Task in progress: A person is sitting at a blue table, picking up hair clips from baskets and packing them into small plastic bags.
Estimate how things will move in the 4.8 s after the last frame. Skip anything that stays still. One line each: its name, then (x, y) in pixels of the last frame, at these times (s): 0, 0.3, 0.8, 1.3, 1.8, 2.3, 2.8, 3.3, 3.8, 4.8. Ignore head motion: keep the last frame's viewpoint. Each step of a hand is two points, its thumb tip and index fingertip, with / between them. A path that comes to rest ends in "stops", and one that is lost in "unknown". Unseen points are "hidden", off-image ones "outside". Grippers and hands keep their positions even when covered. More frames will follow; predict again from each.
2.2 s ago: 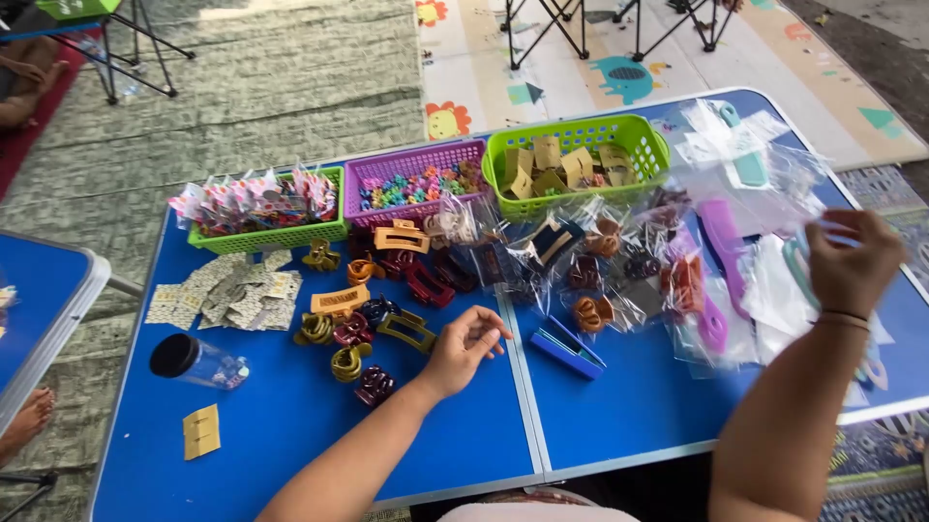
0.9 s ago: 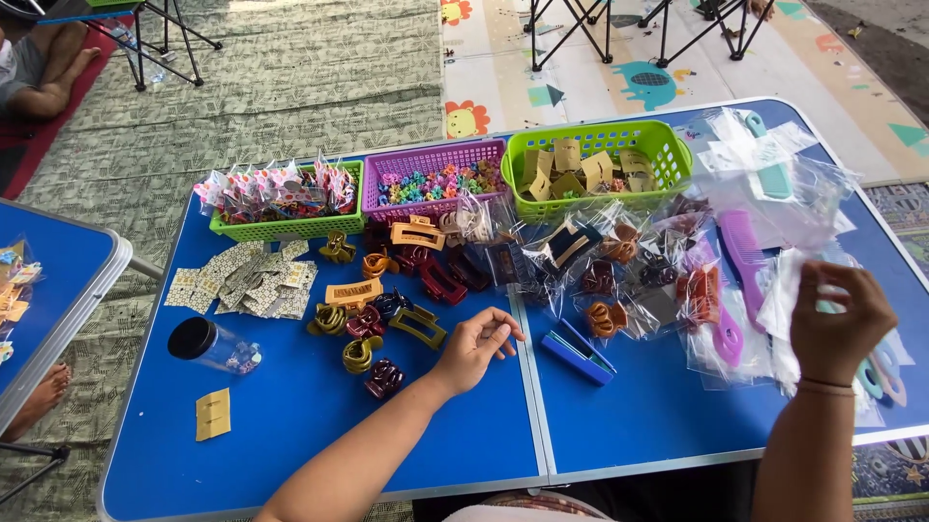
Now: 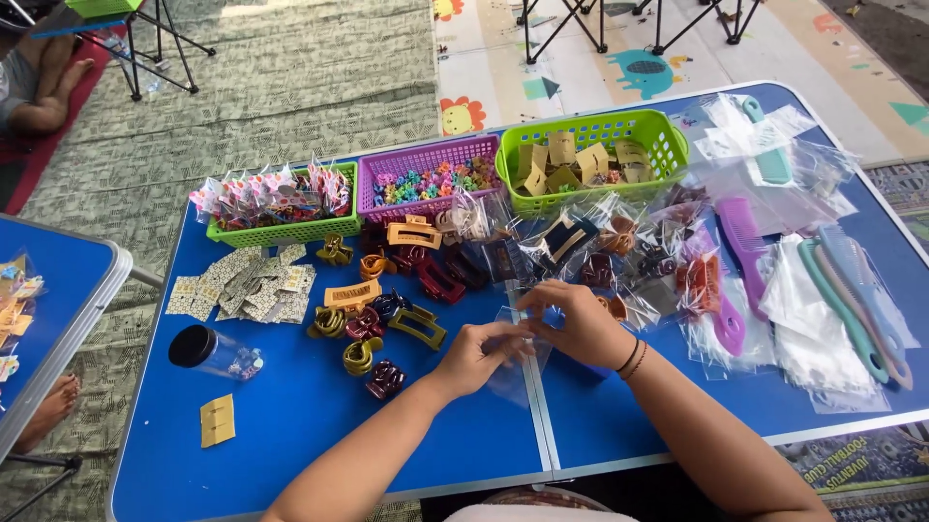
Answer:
clear plastic bag: (514, 355) (526, 329) (530, 326) (530, 323) (526, 329) (531, 328) (507, 369) (557, 397) (532, 372) (528, 388)
olive rectangular hair clip: (418, 328) (418, 328) (418, 328) (418, 328) (418, 328) (418, 328) (418, 328) (418, 328) (418, 328) (397, 305)
left hand: (520, 337)/(532, 333) (520, 339)/(520, 327) (518, 332)/(521, 320) (511, 328)/(509, 314) (507, 326)/(517, 318) (506, 327)/(521, 326) (495, 338)/(525, 298) (509, 342)/(504, 360) (502, 319)/(510, 325) (499, 336)/(506, 319)
right hand: (528, 325)/(521, 310) (547, 306)/(543, 284) (559, 292)/(553, 283) (557, 291)/(552, 285) (556, 324)/(556, 316) (561, 299)/(558, 293) (538, 327)/(535, 336) (534, 348)/(537, 352) (509, 314)/(500, 304) (426, 304)/(421, 297)

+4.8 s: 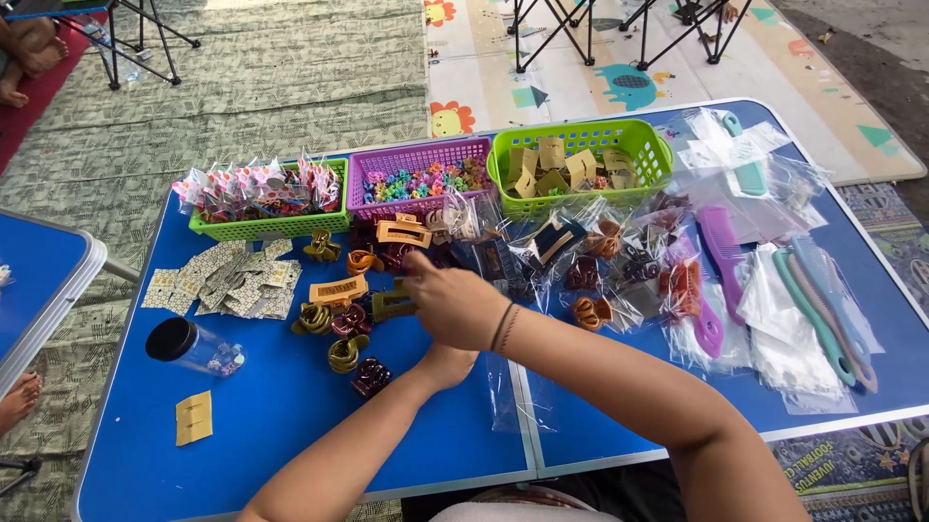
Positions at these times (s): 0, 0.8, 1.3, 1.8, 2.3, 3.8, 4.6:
clear plastic bag: (520, 389) (511, 405) (523, 396) (525, 364) (518, 390) (500, 392) (492, 399)
dark navy claw clip: (379, 304) (379, 304) (378, 306) (496, 259) (527, 300) (527, 317) (537, 331)
olive rectangular hair clip: (393, 303) (408, 324) (407, 319) stops
left hand: (491, 336)/(498, 320) (495, 342)/(503, 341) (488, 333)/(492, 320) (490, 321)/(496, 333) (514, 332)/(521, 343) (504, 324)/(513, 335) (515, 336)/(516, 344)
right hand: (423, 302)/(417, 296) (412, 317)/(396, 304) (397, 316)/(376, 284) (499, 280)/(494, 231) (523, 302)/(523, 273) (527, 319)/(529, 295) (528, 340)/(524, 321)

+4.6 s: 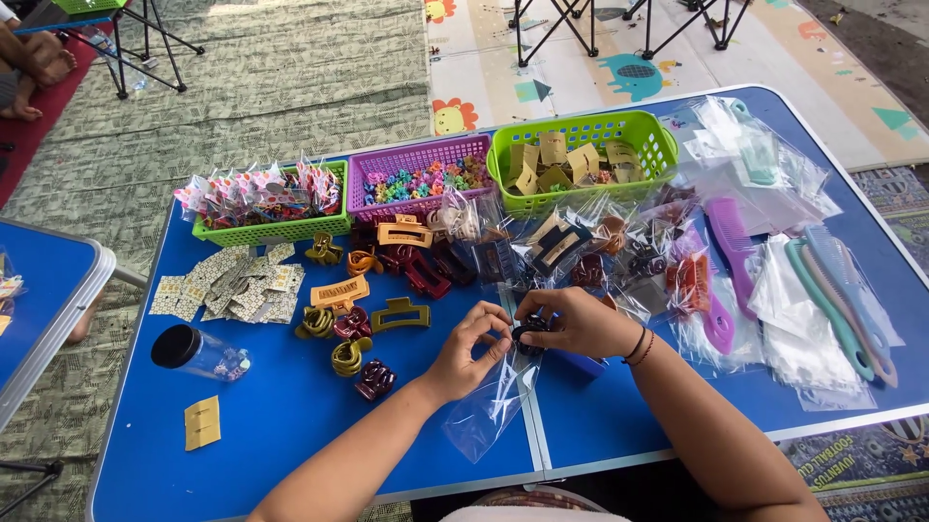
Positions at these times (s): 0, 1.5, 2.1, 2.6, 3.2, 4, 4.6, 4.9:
clear plastic bag: (488, 400) (533, 401) (529, 398) (505, 402) (506, 406) (500, 402) (487, 398) (493, 397)
dark navy claw clip: (533, 331) (541, 300) (519, 307) (528, 320) (528, 322) (526, 333) (512, 328) (507, 322)
left hand: (510, 336)/(512, 344) (511, 353)/(501, 358) (511, 338)/(517, 342) (505, 334)/(512, 339) (504, 334)/(509, 339) (503, 339)/(500, 336) (494, 325)/(504, 293) (496, 328)/(508, 291)
right hand: (523, 340)/(520, 321) (532, 298)/(529, 287) (528, 314)/(518, 288) (540, 328)/(525, 306) (541, 331)/(526, 308) (540, 335)/(517, 318) (515, 334)/(507, 309) (517, 323)/(514, 302)

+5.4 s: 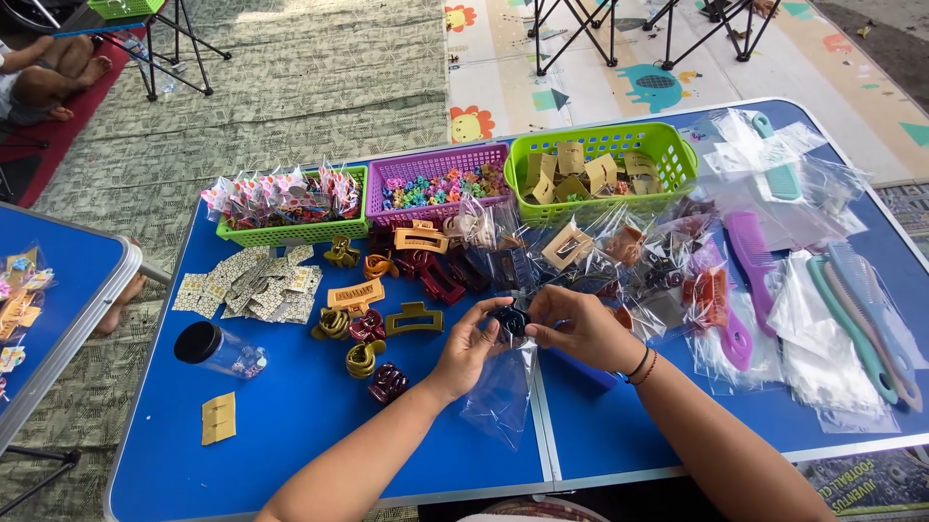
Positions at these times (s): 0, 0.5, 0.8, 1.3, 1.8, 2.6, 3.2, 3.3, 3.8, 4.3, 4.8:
clear plastic bag: (501, 389) (507, 378) (510, 374) (520, 372) (539, 372) (554, 374) (558, 374) (558, 373) (556, 373) (551, 371) (532, 380)
dark navy claw clip: (509, 320) (510, 316) (509, 318) (507, 316) (510, 318) (513, 329) (520, 342) (521, 342) (524, 351) (522, 349) (516, 347)
left hand: (495, 321)/(508, 297) (494, 323)/(502, 302) (496, 325)/(503, 302) (500, 325)/(503, 303) (502, 328)/(506, 305) (502, 331)/(504, 305) (515, 342)/(515, 327) (517, 343)/(518, 328) (512, 335)/(507, 320) (519, 348)/(516, 334) (502, 327)/(501, 334)
right hand: (526, 330)/(528, 321) (532, 327)/(534, 329) (530, 325)/(531, 323) (533, 316)/(534, 318) (530, 311)/(528, 315) (529, 309)/(527, 314) (525, 314)/(525, 318) (525, 314)/(525, 318) (522, 316)/(522, 323) (528, 307)/(526, 314) (520, 314)/(517, 317)

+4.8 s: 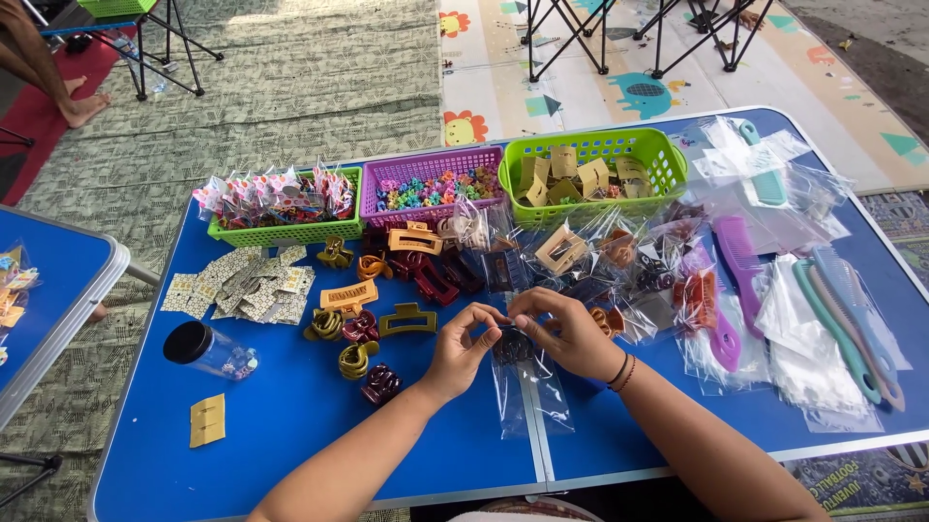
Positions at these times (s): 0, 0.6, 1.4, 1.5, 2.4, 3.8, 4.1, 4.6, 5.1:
clear plastic bag: (528, 380) (514, 405) (510, 403) (513, 403) (509, 376) (501, 325) (512, 326) (513, 311) (511, 328)
dark navy claw clip: (512, 347) (516, 366) (515, 381) (516, 380) (517, 369) (476, 327) (499, 333) (503, 320) (514, 339)
left hand: (498, 327)/(498, 334) (504, 336)/(508, 350) (506, 340)/(508, 339) (504, 341)/(504, 339) (515, 369)/(524, 324) (492, 327)/(495, 290) (495, 324)/(510, 299) (493, 328)/(504, 289) (498, 325)/(492, 329)
right hand: (517, 313)/(514, 317) (525, 338)/(520, 340) (519, 363)/(525, 367) (521, 362)/(526, 366) (532, 354)/(528, 348) (527, 365)/(505, 338) (539, 325)/(535, 331) (524, 306)/(524, 300) (524, 326)/(520, 326)

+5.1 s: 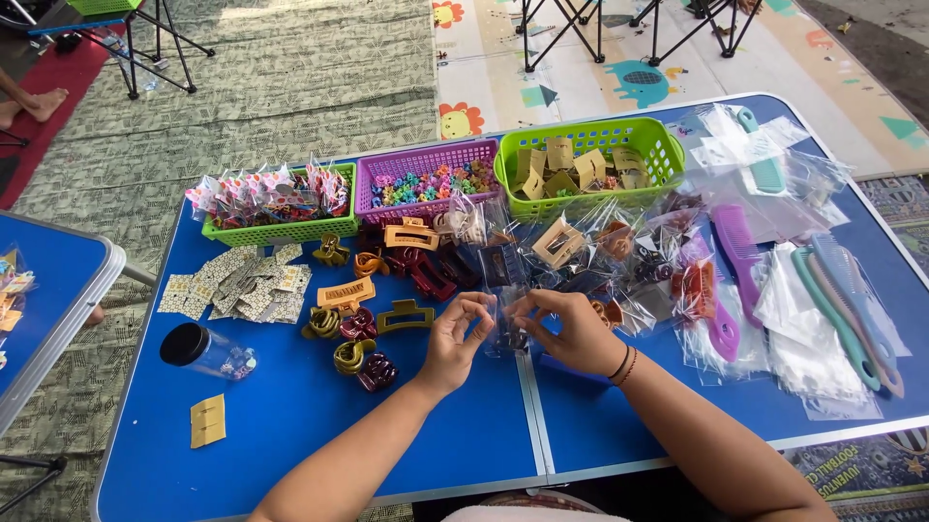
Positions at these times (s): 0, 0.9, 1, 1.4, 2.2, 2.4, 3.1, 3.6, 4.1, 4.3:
clear plastic bag: (507, 323) (699, 306) (658, 312) (658, 355) (645, 353) (646, 352) (639, 357) stops
dark navy claw clip: (509, 335) (699, 308) (661, 321) (658, 363) (642, 357) (647, 356) (640, 362) stops
clear plastic bag: hidden hidden hidden hidden hidden hidden hidden (791, 330) (810, 279) (631, 277)
left hand: (494, 320)/(488, 325) (500, 322)/(515, 327) (502, 324)/(516, 331) (507, 330)/(514, 335) (510, 340)/(517, 341) (510, 340)/(517, 341) (514, 341)/(520, 342) (514, 341)/(520, 345) (511, 339)/(519, 340) (498, 331)/(520, 326)
right hand: (519, 321)/(516, 322) (734, 284)/(740, 274) (674, 299)/(676, 293) (683, 301)/(710, 265) (615, 359)/(632, 305) (623, 349)/(633, 329) (704, 321)/(714, 300) (812, 326)/(820, 318) (794, 298)/(797, 290) (634, 317)/(627, 303)

